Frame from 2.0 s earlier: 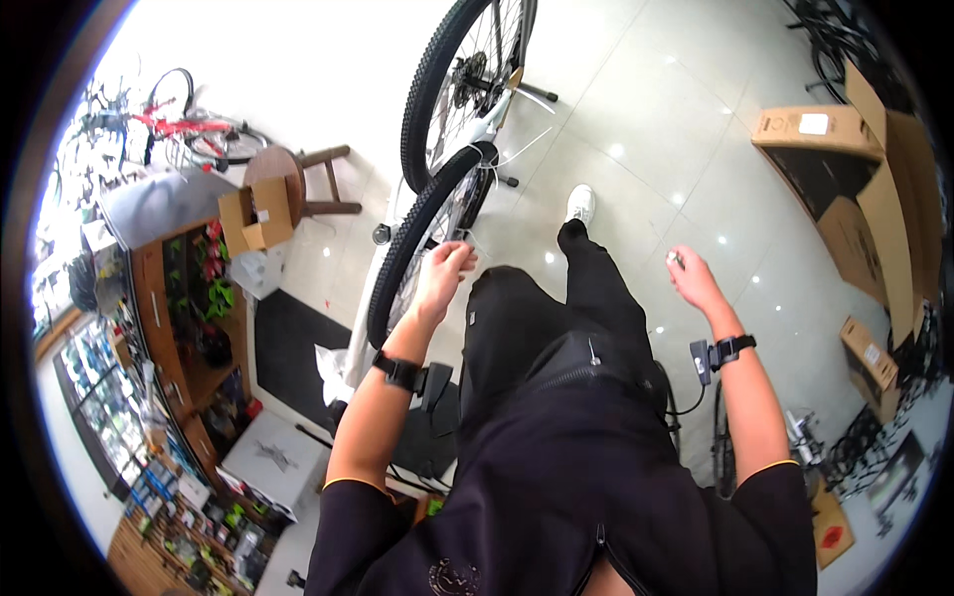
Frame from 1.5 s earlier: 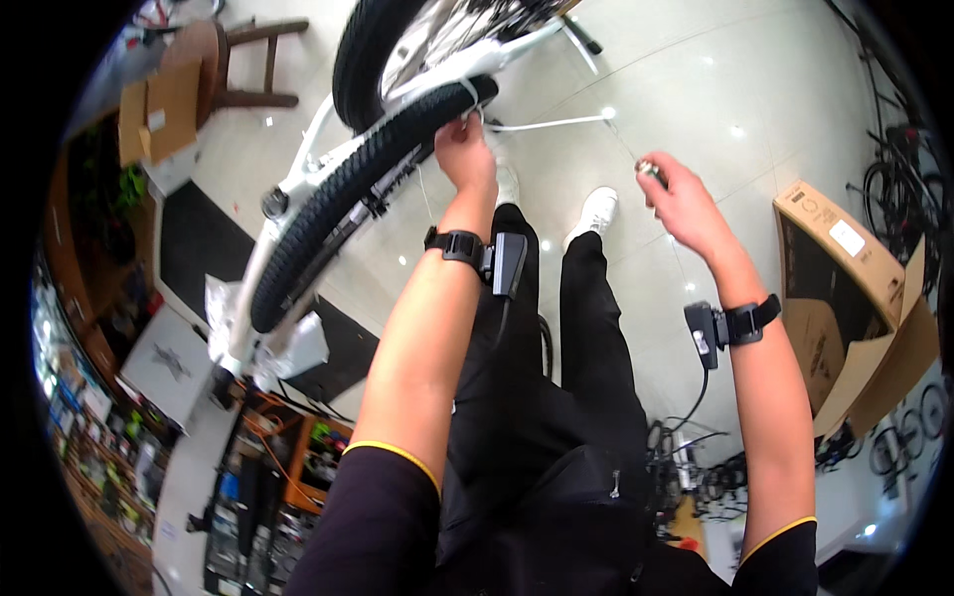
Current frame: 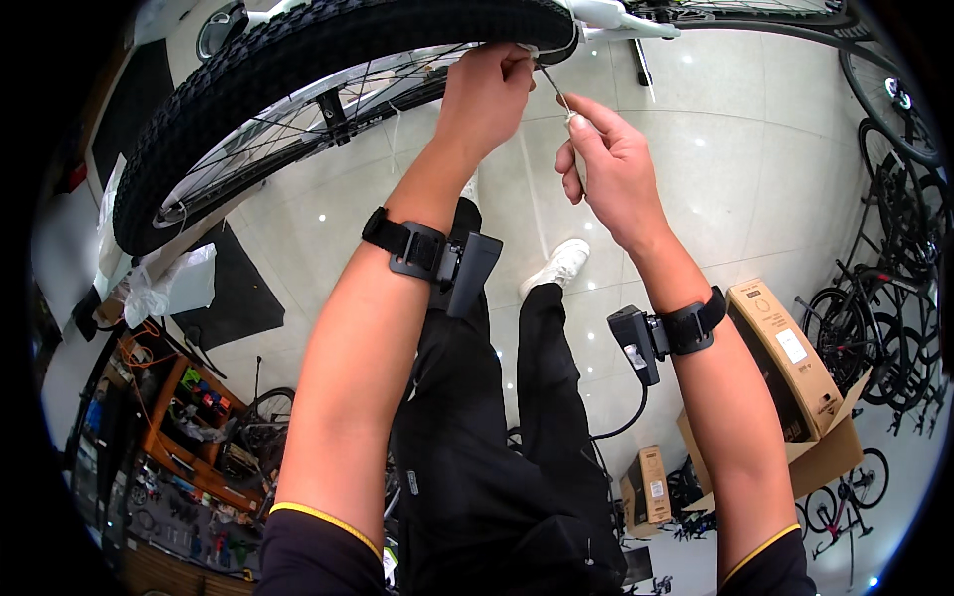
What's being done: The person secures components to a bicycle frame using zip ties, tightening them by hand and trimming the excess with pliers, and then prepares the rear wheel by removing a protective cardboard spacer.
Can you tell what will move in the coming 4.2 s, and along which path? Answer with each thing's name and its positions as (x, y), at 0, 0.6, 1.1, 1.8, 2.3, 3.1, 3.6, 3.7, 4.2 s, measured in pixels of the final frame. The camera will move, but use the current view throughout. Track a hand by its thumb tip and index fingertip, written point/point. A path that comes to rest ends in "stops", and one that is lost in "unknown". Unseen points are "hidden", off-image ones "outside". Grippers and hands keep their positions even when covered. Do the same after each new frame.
small screwdriver with whitish handle: (575, 137) (549, 151) (559, 152) (601, 141) (633, 165) (645, 180) (646, 187) (647, 188) (648, 196)
white zip tie: (534, 57) (533, 54) (536, 57) (548, 67) (564, 74) (568, 58) (562, 61) (562, 62) (566, 81)
left hand: (531, 65)/(528, 64) (533, 67)/(530, 68) (531, 51)/(539, 52) (540, 60)/(544, 64) (569, 77)/(570, 82) (560, 59)/(575, 63) (541, 61)/(546, 78) (540, 60)/(544, 78) (551, 65)/(559, 73)
right hand: (576, 120)/(558, 106) (562, 115)/(534, 108) (564, 113)/(541, 116) (593, 111)/(574, 114) (587, 99)/(586, 128) (579, 58)/(576, 110) (576, 67)/(589, 93) (584, 68)/(599, 85) (582, 104)/(588, 140)

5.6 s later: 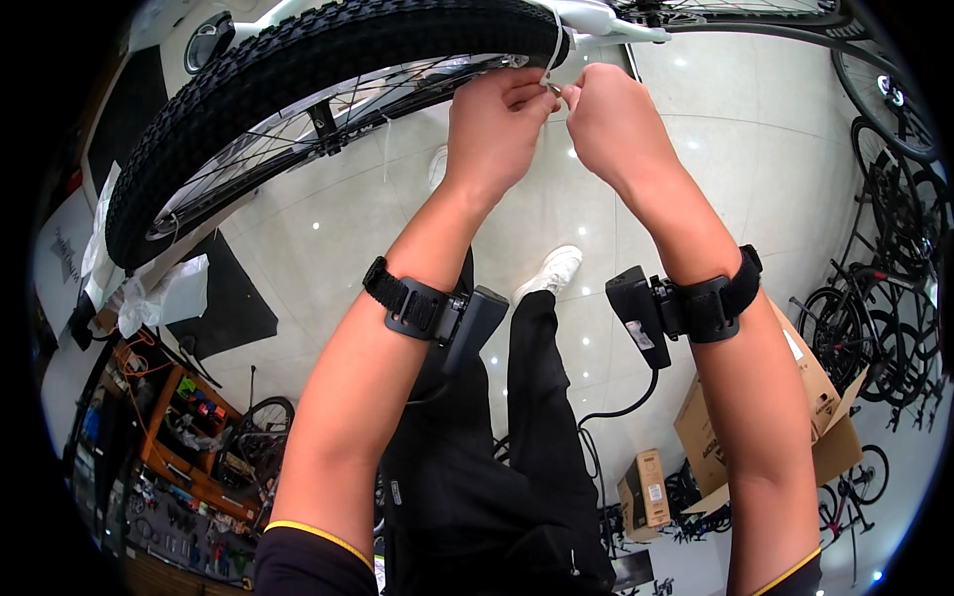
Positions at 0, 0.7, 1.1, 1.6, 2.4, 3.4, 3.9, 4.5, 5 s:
small screwdriver with whitish handle: hidden (652, 160) (639, 164) (662, 101) outside (666, 293) (685, 260) (661, 220) (611, 164)
white zip tie: (549, 77) (540, 73) (536, 68) (551, 71) hidden hidden (620, 167) (539, 71) (539, 71)
white zip tie: hidden hidden hidden hidden (515, 100) (515, 100) (515, 100) (522, 65) (524, 59)
left hand: (547, 94)/(543, 77) (527, 88)/(517, 78) (508, 86)/(505, 74) (512, 89)/(515, 81) (443, 95)/(445, 88) (439, 255)/(440, 239) (539, 200)/(533, 182) (514, 76)/(505, 69) (517, 66)/(513, 62)
right hand: (568, 87)/(583, 103) (548, 80)/(567, 104) (522, 73)/(539, 94) (533, 75)/(565, 111) (689, 4)/(729, 16) (659, 299)/(666, 305) (695, 268)/(681, 257) (641, 169)/(645, 181) (594, 138)/(590, 137)

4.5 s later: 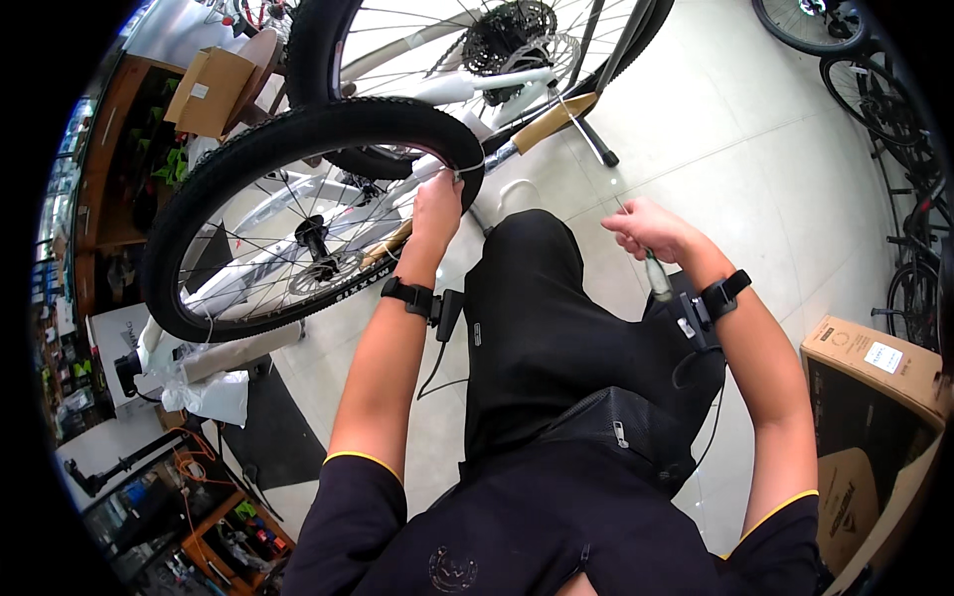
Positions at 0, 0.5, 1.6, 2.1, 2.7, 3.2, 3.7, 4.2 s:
small screwdriver with whitish handle: (650, 262) (593, 238) (514, 216) (514, 223) (502, 254) (492, 238) (543, 226) hidden
white zip tie: (464, 171) (458, 164) (454, 173) (455, 175) (460, 176) (459, 192) (496, 202) (495, 192)
left hand: (459, 183)/(451, 181) (452, 171)/(452, 170) (456, 178)/(457, 180) (456, 182)/(457, 184) (458, 187)/(457, 191) (460, 172)/(466, 182) (485, 178)/(491, 183) (486, 185)/(496, 186)
right hand: (601, 217)/(613, 228) (564, 218)/(563, 220) (475, 193)/(470, 206) (472, 200)/(469, 211) (464, 204)/(467, 208) (466, 200)/(469, 212) (499, 197)/(508, 209) (482, 175)/(511, 206)

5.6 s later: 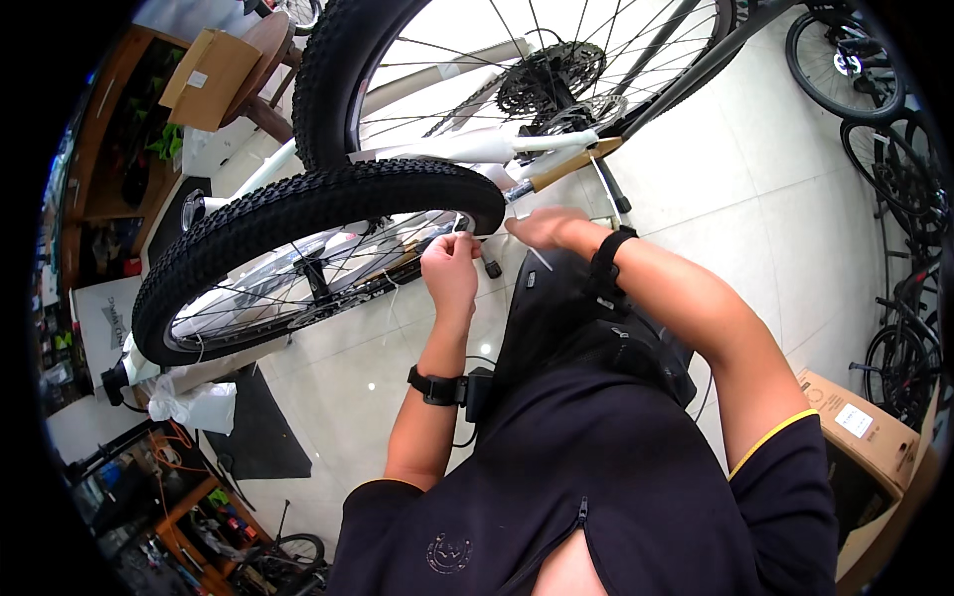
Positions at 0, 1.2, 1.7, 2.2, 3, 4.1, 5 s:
small screwdriver with whitish handle: (599, 223) (661, 228) (652, 234) (600, 197) (589, 189) stops
white zip tie: (602, 182) (602, 182) (583, 143) (587, 144) (596, 150) (591, 151) (596, 169)
left hand: (465, 232)/(472, 240) (479, 310)/(469, 315) (597, 176)/(579, 161) (576, 162)/(569, 161) (582, 155)/(579, 154) (579, 156)/(574, 157) (577, 176)/(580, 167)
right hand: (511, 222)/(534, 229) (645, 196)/(644, 205) (648, 239)/(644, 236) (601, 202)/(594, 197) (591, 188)/(583, 197) stops

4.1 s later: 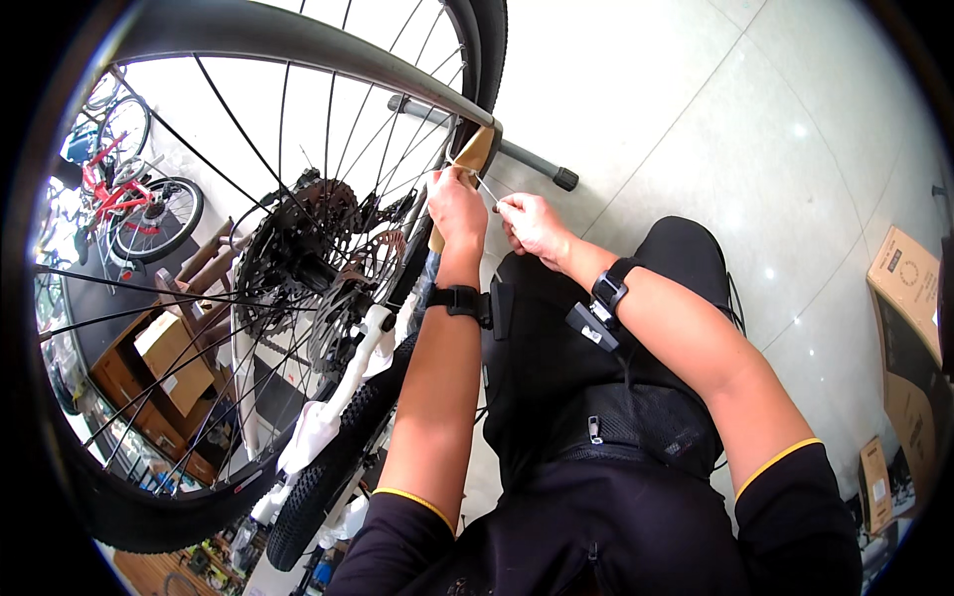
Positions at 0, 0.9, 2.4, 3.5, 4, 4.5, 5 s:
small screwdriver with whitish handle: (499, 207) (509, 191) hidden hidden hidden (562, 211) (590, 246)
white zip tie: (465, 170) (489, 182) (458, 164) (470, 165) (468, 178) (481, 168) (467, 173)
left hand: (466, 172)/(464, 172) (482, 192)/(479, 176) (476, 166)/(474, 175) (481, 176)/(483, 176) (458, 183)/(467, 176) (491, 174)/(487, 168) (507, 199)/(490, 202)
right hand: (499, 206)/(495, 216) (503, 187)/(507, 201) (504, 177)/(522, 190) (508, 168)/(530, 186) (494, 174)/(525, 193) (509, 176)/(516, 191) (523, 202)/(544, 228)

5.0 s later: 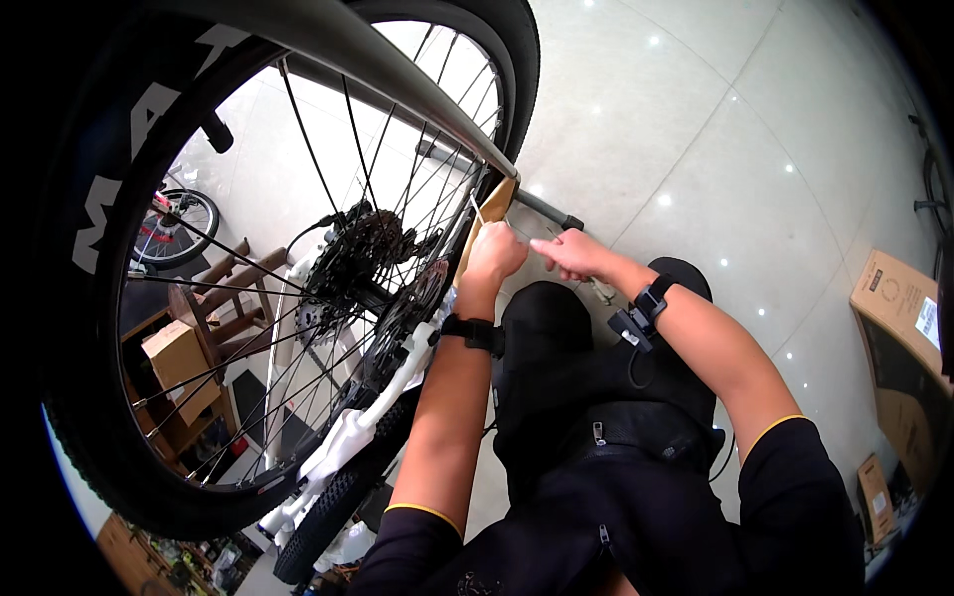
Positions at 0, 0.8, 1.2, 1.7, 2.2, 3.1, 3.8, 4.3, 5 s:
small screwdriver with whitish handle: (593, 285) (581, 277) (528, 216) (592, 233) (589, 237) (588, 204) (568, 214) (574, 205) (588, 158)
white zip tie: (486, 218) (491, 219) (492, 218) (496, 222) (495, 223) (494, 226) (477, 223) (492, 243) (471, 236)
left hand: (520, 243)/(505, 244) (517, 228)/(520, 223) (520, 229)/(520, 223) (518, 232)/(518, 224) (511, 232)/(515, 223) (502, 231)/(500, 237) (492, 239)/(491, 246) (501, 247)/(499, 258) (482, 255)/(478, 261)
right hand: (536, 245)/(553, 269) (541, 235)/(555, 256) (528, 217)/(533, 230) (534, 234)/(537, 235) (526, 235)/(528, 236) (523, 230)/(529, 233) (489, 226)/(514, 237) (517, 224)/(540, 230) (540, 191)/(554, 189)

